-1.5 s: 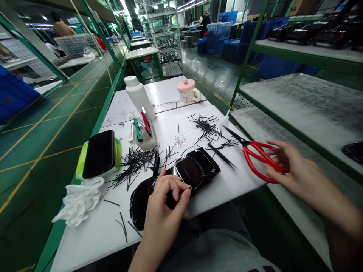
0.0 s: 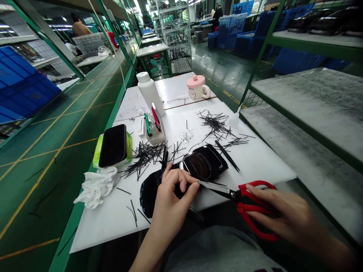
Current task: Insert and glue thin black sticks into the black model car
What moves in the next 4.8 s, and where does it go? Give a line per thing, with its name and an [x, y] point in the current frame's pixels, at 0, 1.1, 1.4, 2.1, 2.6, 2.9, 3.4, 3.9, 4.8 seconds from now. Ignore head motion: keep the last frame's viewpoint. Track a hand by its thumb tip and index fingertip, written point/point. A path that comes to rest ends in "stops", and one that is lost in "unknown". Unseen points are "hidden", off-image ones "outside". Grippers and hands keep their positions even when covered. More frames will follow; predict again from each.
red-handled scissors: [247, 202] [249, 156] stops
white glue bottle with nozzle: [234, 119] [245, 131] [226, 207] [220, 203] [220, 202] [220, 202] [220, 203] [242, 121] [241, 124]
black tweezers: [228, 156] [228, 156] [228, 156] [228, 156] [228, 156] [228, 156] [228, 156] [228, 156] [259, 148]
thin black stick: [201, 184] hidden hidden hidden hidden hidden hidden [237, 182] [237, 182]
left hand: [194, 181]/[181, 193] [188, 183]/[179, 188] [188, 183]/[180, 189] [186, 183]/[183, 191] [186, 184]/[183, 191] [185, 184]/[182, 191] [185, 184]/[182, 191] [184, 180]/[177, 187] [193, 183]/[189, 193]
right hand: [252, 211]/[246, 192] [232, 139]/[238, 128] [213, 203]/[206, 204] [209, 197]/[205, 199] [209, 197]/[206, 198] [209, 197]/[207, 199] [208, 195]/[206, 199] [237, 125]/[236, 120] [238, 156]/[233, 143]

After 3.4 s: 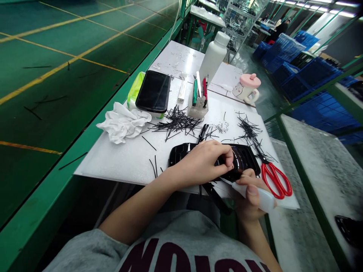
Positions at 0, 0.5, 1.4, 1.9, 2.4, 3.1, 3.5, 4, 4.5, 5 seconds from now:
white glue bottle with nozzle: [256, 196] [287, 140] [274, 143] stops
black tweezers: [258, 152] [258, 152] [310, 170] [313, 192] [305, 186] [279, 196] [260, 202] [259, 199] stops
left hand: [228, 165]/[229, 170] [229, 162]/[222, 164] [238, 168]/[238, 175] [238, 167]/[238, 174] [241, 169]/[235, 173] [223, 153]/[223, 157] [194, 139]/[192, 140] [194, 144]/[197, 148] stops
right hand: [246, 185]/[236, 187] [280, 141]/[278, 136] [284, 166]/[282, 154] [280, 183]/[289, 187] [272, 179]/[278, 178] [252, 189]/[261, 192] [233, 189]/[240, 194] [233, 189]/[240, 192] stops

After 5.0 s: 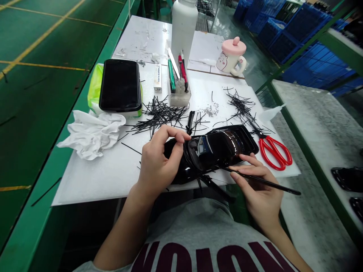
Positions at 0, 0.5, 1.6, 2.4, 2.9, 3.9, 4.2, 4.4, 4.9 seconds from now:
black tweezers: [260, 181] [262, 180] [263, 178] [265, 177] [269, 174] [264, 181] [260, 169] [275, 169] [266, 178]
right hand: [233, 174]/[240, 177] [233, 173]/[242, 176] [234, 173]/[242, 175] [231, 172]/[235, 172] [233, 171]/[240, 172] [229, 173]/[232, 175] [227, 167]/[230, 171] [236, 166]/[242, 169] [233, 174]/[240, 175]

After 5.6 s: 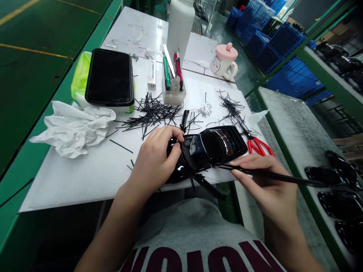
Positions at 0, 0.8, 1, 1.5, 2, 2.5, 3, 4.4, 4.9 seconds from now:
black model car: [203, 150] [197, 156] [198, 156] [204, 151] [204, 151] [210, 149] [201, 154] [225, 181] [191, 136]
black tweezers: [269, 175] [187, 56] [241, 52] [287, 164] [268, 172] [359, 171] [184, 54] [223, 119] [223, 119]
thin metal needle tool: hidden [175, 79] [203, 56] [252, 156] [233, 162] [273, 147] [175, 76] hidden hidden
left hand: [175, 144]/[181, 144] [169, 147]/[177, 148] [169, 147]/[177, 148] [176, 145]/[182, 146] [175, 145]/[181, 146] [187, 155]/[191, 153] [201, 191]/[198, 144] outside [149, 156]/[143, 146]
right hand: [238, 173]/[245, 171] [172, 62]/[182, 71] [217, 19]/[223, 46] [274, 144]/[270, 155] [250, 155]/[249, 163] [306, 141]/[302, 154] [170, 61]/[177, 65] [249, 208]/[223, 186] [232, 136]/[223, 131]

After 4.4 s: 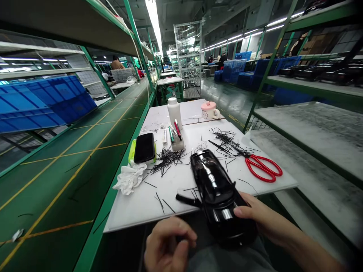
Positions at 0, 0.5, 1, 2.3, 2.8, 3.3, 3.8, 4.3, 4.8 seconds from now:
black model car: [217, 193] [192, 166] [195, 166] [200, 169] [197, 170] [198, 167] [198, 170] stops
black tweezers: [221, 148] [221, 148] [221, 148] [222, 175] [208, 183] [213, 167] [223, 165] [240, 149] [231, 162]
thin black stick: hidden hidden hidden hidden hidden [195, 177] [188, 179] [179, 176] [181, 178]
left hand: [183, 232]/[184, 226] [164, 182]/[162, 177] [174, 162]/[169, 155] [188, 178]/[178, 158] [184, 178]/[175, 156] [187, 181]/[183, 162] [187, 181]/[187, 181] [186, 179]/[181, 188] [184, 183]/[178, 191]
right hand: [232, 208]/[219, 198] [220, 158]/[216, 156] [239, 150]/[238, 149] [211, 171]/[208, 172] [200, 175]/[197, 179] [205, 172]/[205, 171] [212, 172]/[213, 172] [236, 153]/[240, 156] [217, 148]/[217, 150]

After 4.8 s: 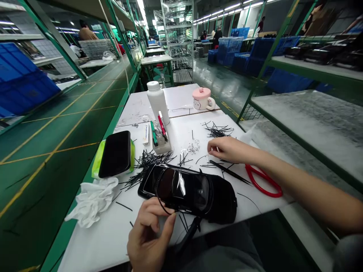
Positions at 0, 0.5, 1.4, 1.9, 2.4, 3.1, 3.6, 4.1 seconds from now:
thin black stick: [164, 206] [162, 207] [163, 207] [178, 201] [193, 213] stops
left hand: [168, 213]/[158, 235] [167, 214]/[156, 236] [166, 213]/[157, 235] [176, 210]/[163, 231] [187, 214]/[173, 240] [189, 215]/[175, 244] stops
right hand: [212, 153]/[212, 155] [199, 142]/[201, 141] [200, 148]/[205, 147] [192, 165]/[197, 168] [192, 209]/[197, 211] [191, 215]/[197, 215] [190, 214]/[196, 216] [195, 217]/[199, 214]

